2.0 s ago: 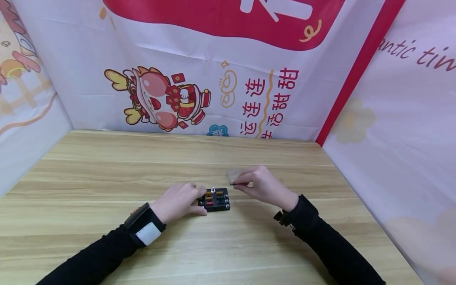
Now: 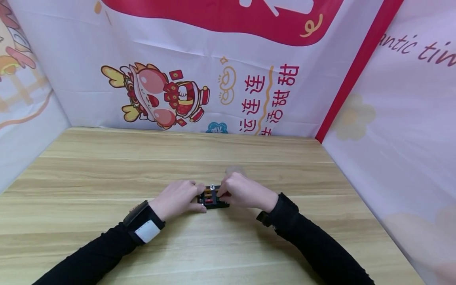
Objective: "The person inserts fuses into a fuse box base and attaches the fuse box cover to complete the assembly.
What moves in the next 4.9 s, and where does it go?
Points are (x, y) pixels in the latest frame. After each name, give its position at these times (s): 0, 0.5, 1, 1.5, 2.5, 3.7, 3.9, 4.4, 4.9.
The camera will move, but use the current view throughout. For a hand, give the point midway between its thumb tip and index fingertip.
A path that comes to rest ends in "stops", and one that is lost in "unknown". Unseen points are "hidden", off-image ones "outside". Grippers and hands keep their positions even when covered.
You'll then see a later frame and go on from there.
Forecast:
right hand: (216, 199) (216, 200) (216, 200) (217, 200) (217, 200) (217, 201) (217, 200) (221, 193) (230, 179)

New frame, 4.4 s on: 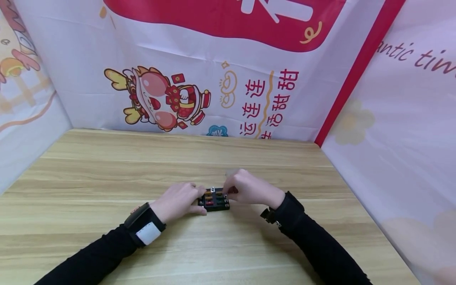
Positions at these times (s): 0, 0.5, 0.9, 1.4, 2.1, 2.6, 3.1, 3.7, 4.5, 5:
clear plastic fuse box cover: (233, 173) (233, 173) (237, 175) (236, 176) (236, 176) (237, 179) (237, 181) (237, 180) (226, 182) (220, 185)
left hand: (202, 206) (202, 206) (202, 205) (203, 205) (203, 204) (202, 205) (204, 204) (203, 195) (210, 184) (212, 186)
right hand: (222, 195) (231, 181) (234, 175) (236, 174) (236, 176) (236, 178) (235, 179) (235, 179) (224, 183) (219, 186)

